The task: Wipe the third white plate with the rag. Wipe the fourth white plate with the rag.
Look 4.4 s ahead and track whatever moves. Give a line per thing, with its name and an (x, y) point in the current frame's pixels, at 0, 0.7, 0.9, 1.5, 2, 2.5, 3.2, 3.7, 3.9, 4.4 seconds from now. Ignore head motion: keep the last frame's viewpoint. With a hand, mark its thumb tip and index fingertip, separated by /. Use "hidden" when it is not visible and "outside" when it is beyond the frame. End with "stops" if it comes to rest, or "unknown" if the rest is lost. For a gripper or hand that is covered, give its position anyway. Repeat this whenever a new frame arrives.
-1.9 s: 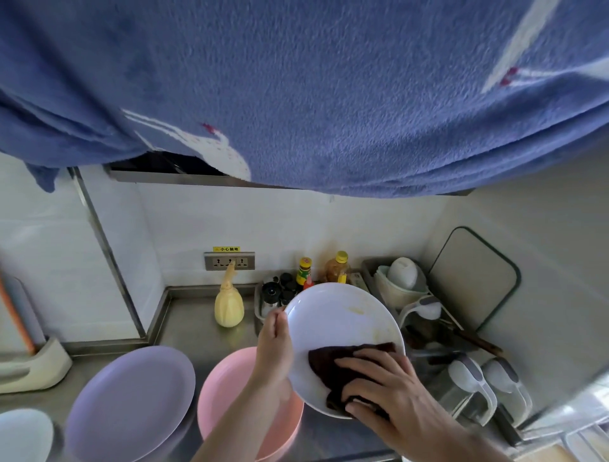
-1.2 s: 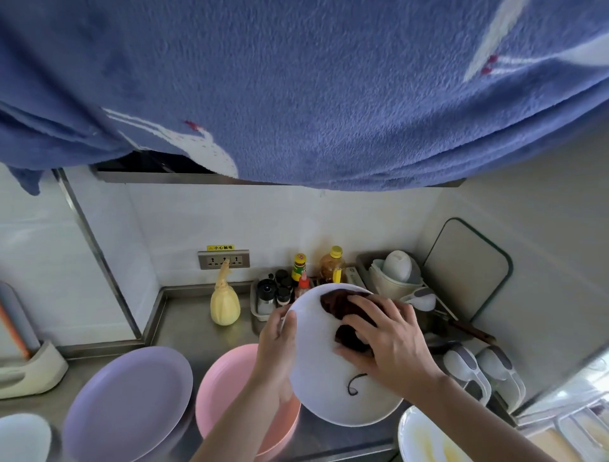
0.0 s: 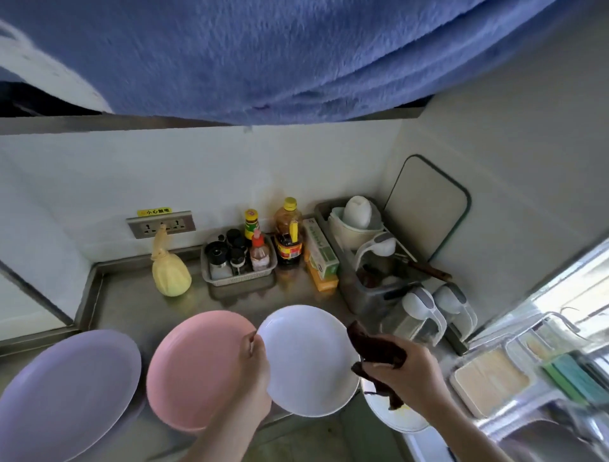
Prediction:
plain white plate: (307, 360) (313, 363) (315, 361) (317, 378) stops
white plate with lined rim: (397, 400) (397, 400) (397, 400) (397, 400) (402, 386) (397, 367) (342, 333) (327, 322) (338, 323) (320, 325)
dark brown rag: (378, 357) (433, 390) (438, 390) (449, 391) (462, 404) (457, 378) (303, 318) (352, 281) (298, 302) (288, 354)
left hand: (256, 335)/(261, 329) (280, 351)/(277, 348) (291, 353)/(275, 348) (324, 393)/(315, 380) (382, 409)/(383, 415) (357, 363)/(372, 367) (276, 297)/(299, 300) (267, 289)/(289, 282) (270, 290)/(298, 291) (258, 296)/(295, 317)
right hand: (366, 370)/(367, 344) (417, 398)/(420, 374) (420, 399)/(425, 370) (433, 399)/(438, 371) (447, 411)/(454, 383) (442, 390)/(451, 355) (307, 342)/(295, 313) (351, 297)/(357, 258) (301, 332)/(288, 284) (297, 388)/(271, 340)

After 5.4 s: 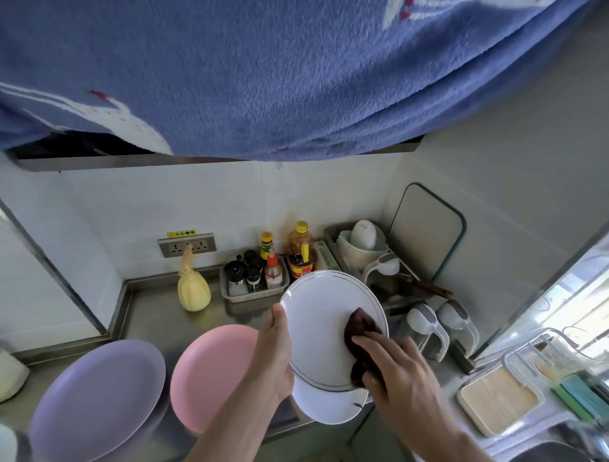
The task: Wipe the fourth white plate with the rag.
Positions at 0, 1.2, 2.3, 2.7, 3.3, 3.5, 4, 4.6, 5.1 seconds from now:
white plate with lined rim: (333, 331) (362, 334) (410, 349) (417, 392) (420, 397) (423, 389) (420, 389) (400, 411) hidden
dark brown rag: (362, 343) (331, 318) (429, 380) (467, 387) (461, 401) (461, 409) (454, 408) (324, 411) outside
left hand: (277, 305)/(291, 309) (307, 300)/(333, 309) (354, 325)/(352, 333) (364, 371)/(360, 372) (371, 390)/(374, 389) (377, 383)/(376, 383) (394, 416)/(377, 395) (292, 417)/(297, 426) outside
right hand: (370, 375)/(356, 340) (319, 335)/(316, 304) (424, 393)/(428, 366) (452, 388)/(453, 388) (448, 403)/(451, 398) (456, 416)/(455, 404) (455, 426)/(455, 409) (313, 427)/(320, 416) outside

